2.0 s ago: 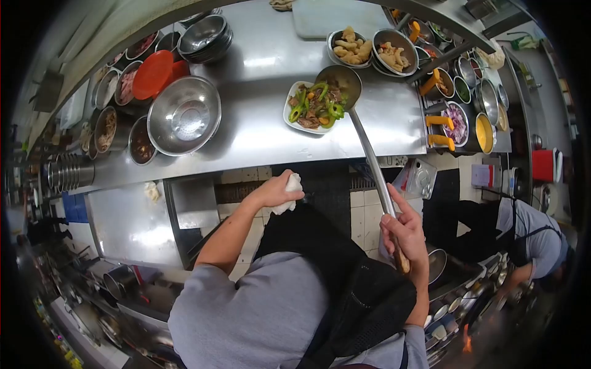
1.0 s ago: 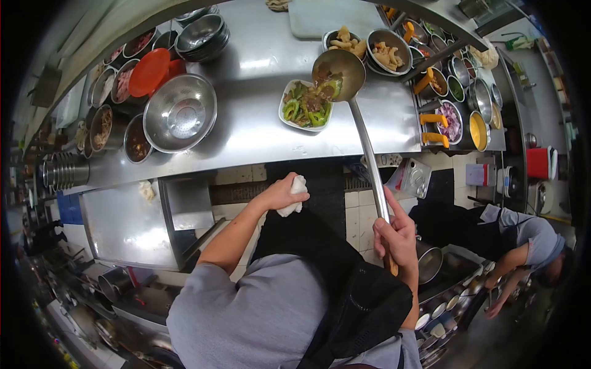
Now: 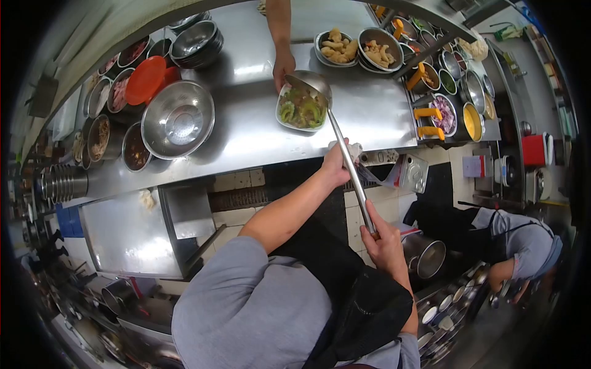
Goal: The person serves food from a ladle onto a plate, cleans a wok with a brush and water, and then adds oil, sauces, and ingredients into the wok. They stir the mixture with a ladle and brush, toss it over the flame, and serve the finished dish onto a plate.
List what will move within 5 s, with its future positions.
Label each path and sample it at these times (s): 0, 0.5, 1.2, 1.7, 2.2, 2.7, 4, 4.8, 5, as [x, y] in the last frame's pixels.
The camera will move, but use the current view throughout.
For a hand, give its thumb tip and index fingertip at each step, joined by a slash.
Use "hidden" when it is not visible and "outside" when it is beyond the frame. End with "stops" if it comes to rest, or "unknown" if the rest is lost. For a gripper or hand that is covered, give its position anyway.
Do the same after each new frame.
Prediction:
long steel ladle with wooden grip: [346, 155] [410, 206] outside outside outside outside outside outside outside
white cloth: [349, 153] [355, 214] [383, 334] [380, 324] [383, 329] hidden [382, 328] stops
left hand: [347, 135]/[356, 142] [359, 202]/[361, 205] [382, 331]/[389, 321] [376, 318]/[383, 316] [379, 319]/[387, 323] outside outside outside outside
right hand: [364, 228]/[370, 200] [412, 269]/[407, 244] outside outside outside outside outside outside outside

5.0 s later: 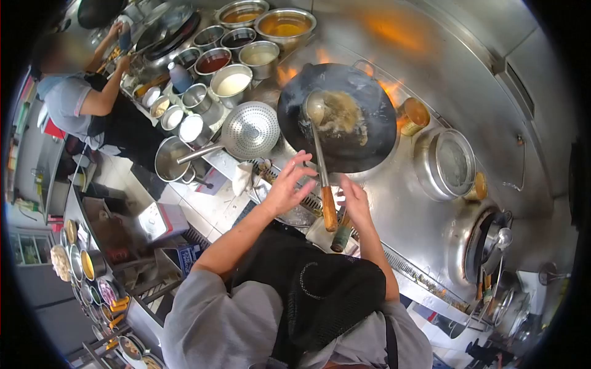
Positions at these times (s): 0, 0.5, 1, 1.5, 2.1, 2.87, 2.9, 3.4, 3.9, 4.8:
long steel ladle with wooden grip: [320, 159] [310, 131] [266, 108] [264, 101] [274, 118] [272, 112] [270, 112] [282, 144] [292, 148] [312, 131]
bamboo wok brush: [344, 232] [351, 217] [338, 122] [338, 121] [348, 123] [331, 128] [336, 130] [289, 133] [352, 128] [403, 133]
left hand: [308, 187]/[316, 167] [303, 162]/[303, 151] [232, 96]/[228, 95] [237, 96]/[233, 92] [223, 106]/[219, 106] [236, 108]/[236, 102] [235, 108]/[234, 100] [257, 151]/[265, 158] [267, 175]/[269, 174] [260, 159]/[261, 145]
right hand: [344, 179]/[340, 175] [341, 222]/[356, 216] [339, 137]/[352, 125] [340, 131]/[347, 132] [352, 142]/[355, 127] [344, 144]/[352, 132] [346, 146]/[353, 133] [310, 156]/[309, 132] [353, 141]/[360, 125] [417, 162]/[416, 136]

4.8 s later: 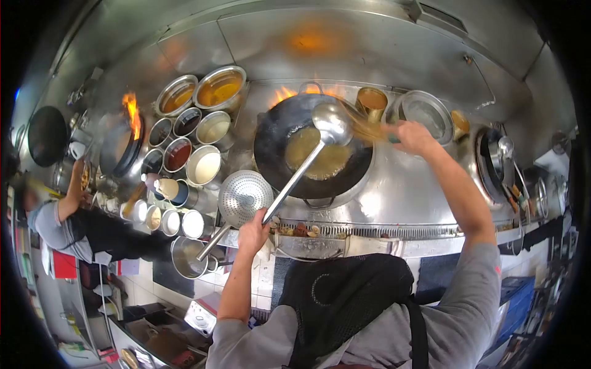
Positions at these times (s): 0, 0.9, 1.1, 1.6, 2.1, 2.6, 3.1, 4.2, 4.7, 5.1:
long steel ladle with wooden grip: [298, 173] [305, 186] [322, 183] [383, 199] [375, 213] stops
white cloth: [265, 249] [265, 249] [265, 249] [265, 249] [265, 249] [261, 239] [243, 245] [237, 246] [239, 241] [240, 239]
bamboo wok brush: [374, 131] [410, 132] [424, 111] [450, 180] [303, 167] [329, 137] [321, 132] [316, 134] [339, 147] [349, 142]
left hand: [269, 222]/[263, 209] [294, 232]/[283, 225] [306, 236]/[299, 228] [362, 237]/[357, 230] [305, 248]/[304, 234] [265, 246]/[252, 234] [242, 243]/[245, 236] [237, 243]/[235, 235] [233, 235]/[237, 228] [235, 233]/[238, 227]
right hand: [399, 145]/[386, 125] [422, 160]/[429, 138] [426, 141]/[436, 121] [463, 200]/[459, 183] [316, 172]/[319, 164] [333, 151]/[334, 135] [328, 145]/[330, 133] [324, 150]/[325, 136] [349, 154]/[349, 144] [357, 162]/[356, 144]

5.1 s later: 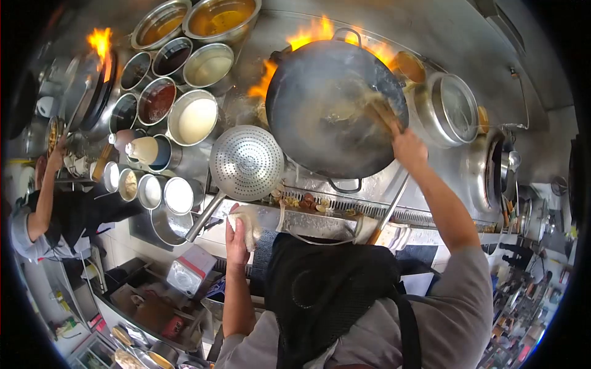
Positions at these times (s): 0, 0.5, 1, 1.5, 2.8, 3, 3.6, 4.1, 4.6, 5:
bamboo wok brush: [386, 115] [342, 157] [359, 157] [376, 147] [354, 164] [308, 87] [320, 142] [328, 127] [331, 118] [349, 101]
right hand: [391, 142]/[394, 119] [363, 165]/[360, 154] [372, 171]/[367, 151] [390, 166]/[390, 146] [368, 173]/[365, 158] [307, 93]/[305, 96] [333, 160]/[330, 134] [335, 148]/[338, 130] [338, 139]/[342, 121] [349, 122]/[355, 104]

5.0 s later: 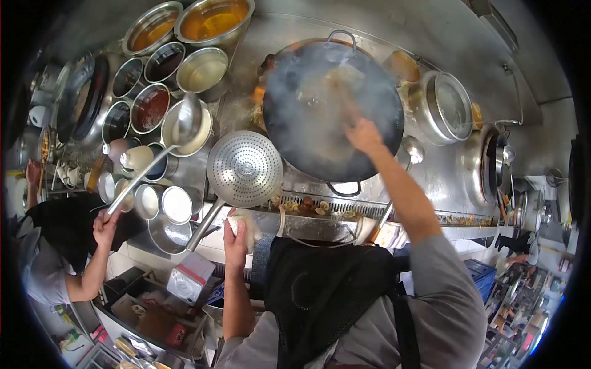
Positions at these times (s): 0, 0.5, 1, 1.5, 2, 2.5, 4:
white cloth: [243, 228] [243, 229] [247, 225] [247, 224] [243, 225] [298, 212] [373, 205]
black two-handled wok: [333, 112] [333, 112] [333, 112] [333, 112] [333, 112] [333, 112] [424, 135]
bamboo wok brush: [345, 103] [379, 115] [369, 113] [374, 137] [345, 97] [407, 129] [441, 198]
left hand: [242, 219]/[237, 207] [240, 222]/[236, 209] [245, 217]/[241, 204] [246, 218]/[241, 204] [244, 218]/[239, 205] [284, 195]/[297, 192] [375, 212]/[377, 189]
right hand: [347, 124]/[351, 106] [390, 127]/[379, 107] [377, 127]/[373, 108] [383, 150]/[376, 131] [353, 121]/[353, 98] [422, 148]/[420, 126] [451, 190]/[440, 180]

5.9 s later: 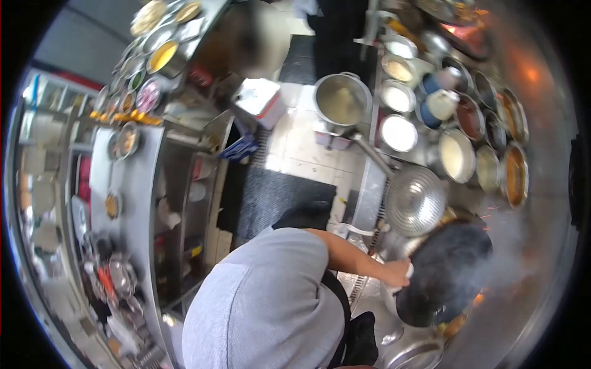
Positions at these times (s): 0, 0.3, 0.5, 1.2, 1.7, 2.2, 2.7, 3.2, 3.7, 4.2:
long steel ladle with wooden grip: [361, 324] [361, 324] [361, 324] [361, 324] [361, 324] [361, 324] [365, 322] [392, 352] [512, 221] [470, 285]
white cloth: hidden [411, 269] [410, 270] [380, 219] [368, 218] [374, 220] [369, 222] stops
bamboo wok brush: hidden [449, 255] [440, 297] [436, 277] outside [345, 340] [350, 331] stops

